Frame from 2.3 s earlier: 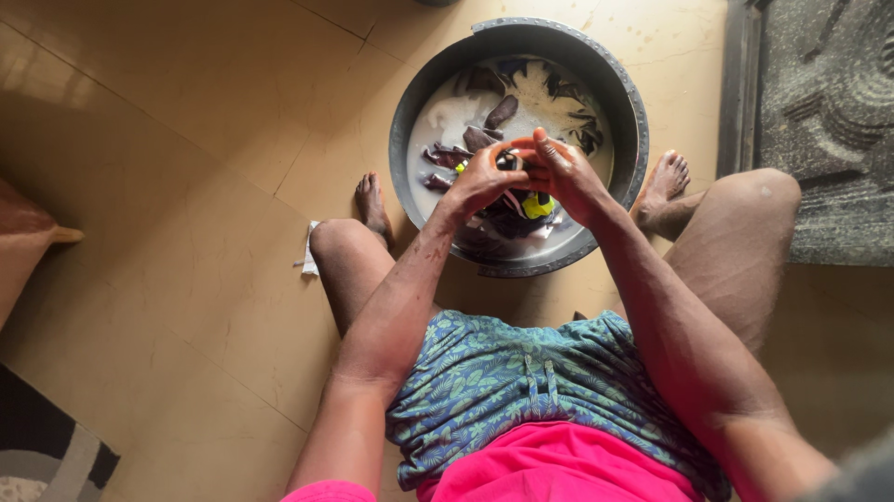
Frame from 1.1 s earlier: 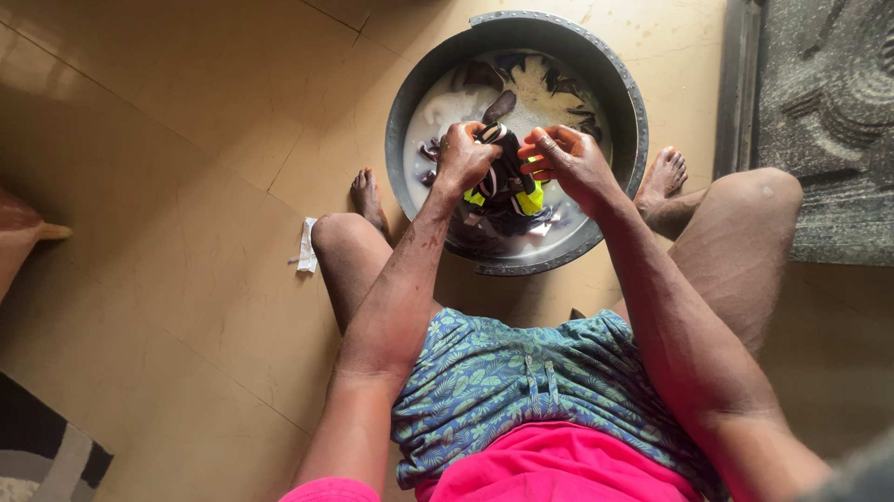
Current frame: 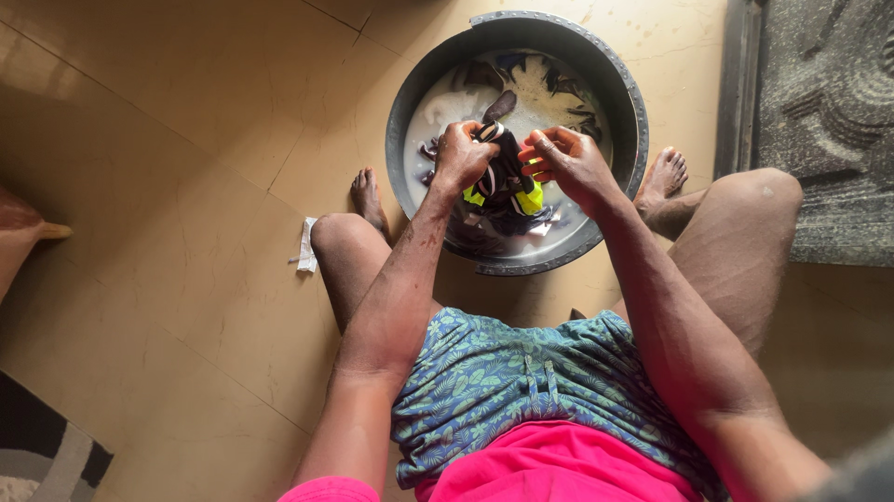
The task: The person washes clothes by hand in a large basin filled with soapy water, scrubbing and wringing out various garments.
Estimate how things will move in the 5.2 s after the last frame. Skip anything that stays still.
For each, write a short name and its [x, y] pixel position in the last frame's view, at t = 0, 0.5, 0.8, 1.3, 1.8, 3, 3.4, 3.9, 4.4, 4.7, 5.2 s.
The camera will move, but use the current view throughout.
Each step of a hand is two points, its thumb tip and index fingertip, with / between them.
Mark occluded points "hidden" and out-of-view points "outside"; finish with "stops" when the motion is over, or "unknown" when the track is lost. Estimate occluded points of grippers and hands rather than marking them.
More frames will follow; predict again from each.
black and neon yellow garment: [506, 173] [507, 172] [506, 173] [506, 173] [506, 174] [506, 174] [505, 173] [494, 97] [491, 150] [488, 167] [487, 148]
left hand: [495, 149]/[493, 136] [495, 150]/[493, 138] [494, 150]/[493, 138] [494, 150]/[492, 138] [495, 150]/[492, 138] [494, 151]/[492, 138] [492, 146]/[491, 134] [451, 44]/outside [465, 128]/[466, 117] [464, 159]/[458, 148] [473, 117]/[471, 107]
right hand: [536, 136]/[526, 146] [534, 137]/[525, 146] [534, 136]/[525, 145] [534, 137]/[526, 146] [533, 138]/[527, 148] [533, 139]/[528, 146] [532, 141]/[527, 148] [544, 125]/[537, 132] [544, 118]/[538, 125] [537, 135]/[532, 140] [555, 147]/[548, 149]

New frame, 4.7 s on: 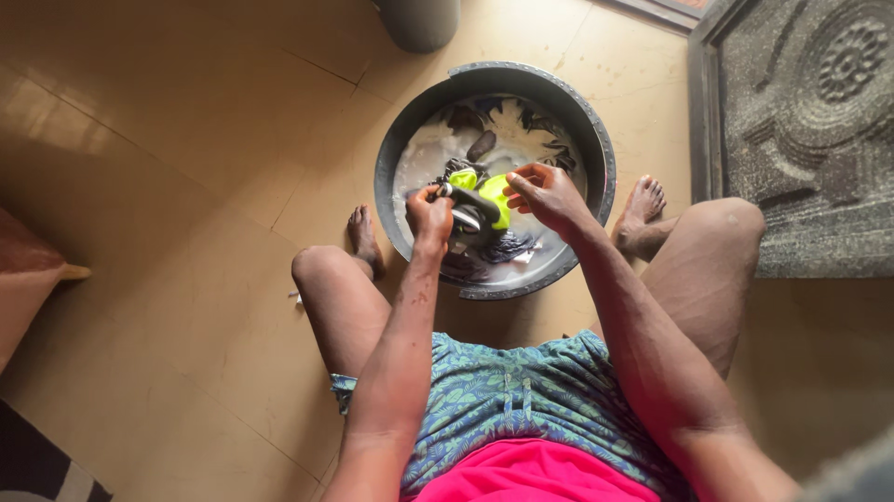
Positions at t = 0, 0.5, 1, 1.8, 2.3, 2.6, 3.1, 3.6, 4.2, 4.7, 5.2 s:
black and neon yellow garment: [474, 206] [470, 189] [448, 187] [483, 187] [479, 215] [482, 208] [466, 224] [497, 215] [481, 229] [496, 268] [506, 243]
pink soap bar: hidden hidden [533, 168] [589, 188] [629, 94] [536, 165] [475, 193] [536, 177] [503, 191] [477, 198] [521, 158]
left hand: [450, 200]/[444, 191] [456, 163]/[454, 154] [430, 168]/[437, 157] [456, 178]/[465, 168] [469, 181]/[468, 173] [473, 179]/[472, 172] [464, 178]/[485, 185] [509, 199]/[513, 188] [483, 184]/[494, 194] [472, 166]/[488, 175] [496, 176]/[512, 186]
right hand: [512, 177]/[510, 181] [531, 186]/[527, 188] [545, 149]/[544, 152] [577, 191]/[590, 197] [644, 96]/[627, 85] [535, 148]/[520, 151] [463, 209]/[468, 191] [512, 178]/[509, 181] [480, 192]/[489, 196] [469, 216]/[476, 196] [496, 175]/[504, 172]

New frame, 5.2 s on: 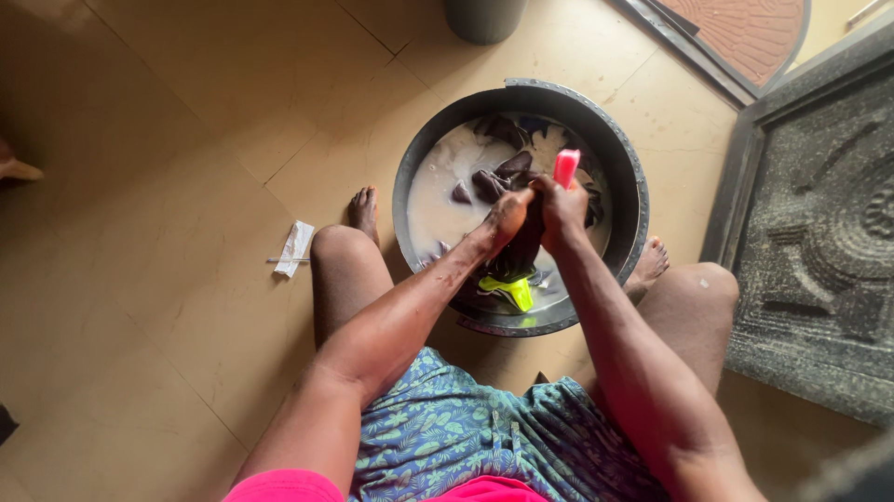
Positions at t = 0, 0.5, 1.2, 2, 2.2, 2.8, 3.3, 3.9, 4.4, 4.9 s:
black and neon yellow garment: [520, 248] [489, 259] [509, 264] [509, 238] [511, 242] [511, 232] [504, 212] [509, 250] [506, 257] [508, 238]
pink soap bar: [566, 169] [513, 208] [537, 206] [563, 180] [560, 174] [553, 182] [513, 224] [544, 193] [552, 193] [528, 183]
left hand: [532, 178]/[542, 193] [514, 167]/[531, 184] [518, 167]/[523, 190] [526, 176]/[534, 193] [528, 179]/[536, 194] [507, 200]/[520, 200] [513, 195]/[528, 209] [520, 184]/[537, 198] [529, 197]/[537, 214] [495, 168]/[511, 185]
right hand: [536, 177]/[542, 176] [484, 209]/[520, 198] [514, 196]/[524, 195] [534, 173]/[538, 173] [532, 186]/[537, 179] [521, 190]/[527, 193] [486, 220]/[516, 211] [518, 205]/[530, 193] [524, 190]/[542, 195] [508, 201]/[512, 192]

